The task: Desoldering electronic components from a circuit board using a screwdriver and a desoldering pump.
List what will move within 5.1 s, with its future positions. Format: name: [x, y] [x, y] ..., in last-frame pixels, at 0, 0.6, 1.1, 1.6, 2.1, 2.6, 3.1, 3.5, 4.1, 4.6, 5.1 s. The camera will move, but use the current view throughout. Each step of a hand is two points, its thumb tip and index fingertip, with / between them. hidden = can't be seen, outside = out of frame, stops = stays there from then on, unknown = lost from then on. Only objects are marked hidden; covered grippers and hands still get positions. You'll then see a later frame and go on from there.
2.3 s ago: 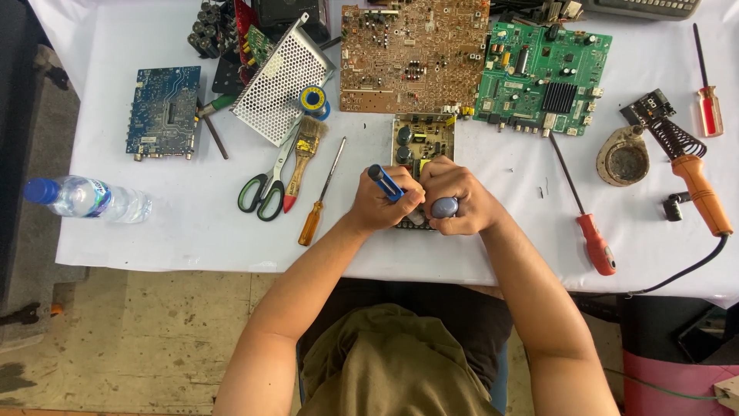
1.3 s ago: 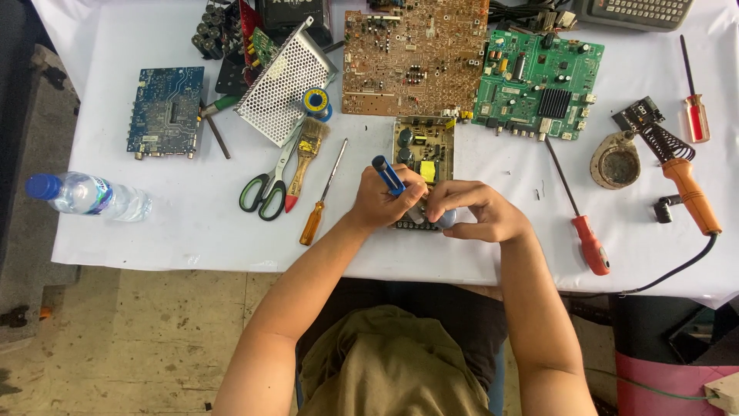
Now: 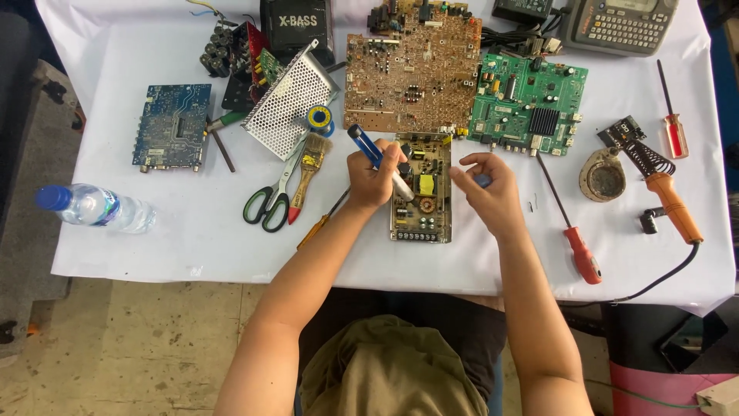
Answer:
blue-handled screwdriver: [480, 180] [456, 179] [450, 159] [483, 161] [438, 194] [429, 211] [433, 203] [435, 205] [430, 211] [434, 218] [438, 213]
power supply board with yellow transformer: [421, 188] [417, 191] [412, 172] stops
right hand: [451, 170]/[463, 164] [448, 179]/[449, 181] [441, 157]/[441, 157] [469, 159]/[487, 137] [428, 190]/[431, 176] [418, 212]/[412, 202] [419, 209]/[418, 192] [420, 214]/[414, 204] [428, 228]/[420, 213] [430, 241]/[421, 224] [436, 228]/[421, 219]

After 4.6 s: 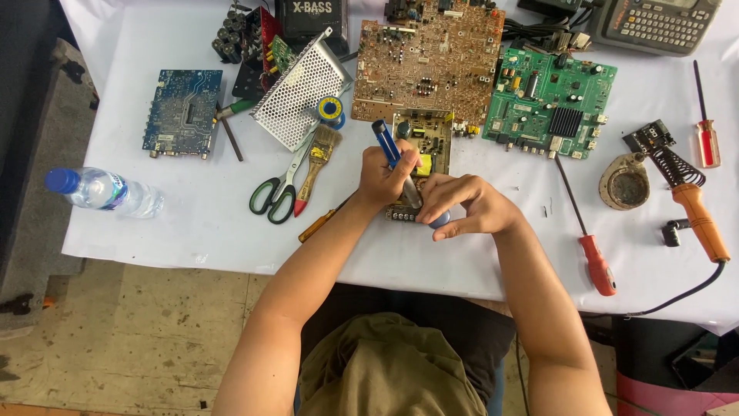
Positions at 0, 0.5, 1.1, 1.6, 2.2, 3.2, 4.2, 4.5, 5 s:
blue-handled screwdriver: [439, 217] [443, 212] [440, 210] [439, 210] [429, 214] [431, 209] [427, 208] [433, 201] [425, 199]
left hand: [415, 148]/[421, 166] [413, 148]/[422, 165] [416, 152]/[422, 167] [409, 151]/[420, 167] [399, 144]/[406, 161] [402, 135]/[409, 158] [398, 134]/[407, 156] stops
right hand: [433, 241]/[425, 223] [440, 228]/[425, 218] [436, 228]/[428, 208] [438, 220]/[424, 208] [424, 240]/[416, 218] [429, 193]/[442, 227] [418, 214]/[407, 218] [441, 199]/[424, 203] [422, 213]/[418, 195]

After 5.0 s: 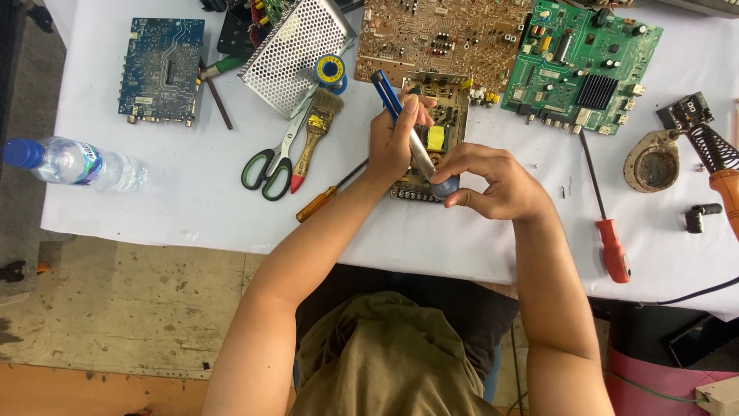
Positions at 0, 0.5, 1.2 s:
right hand: [440, 202]/[436, 181] [440, 205]/[459, 190] [446, 217]/[448, 199]

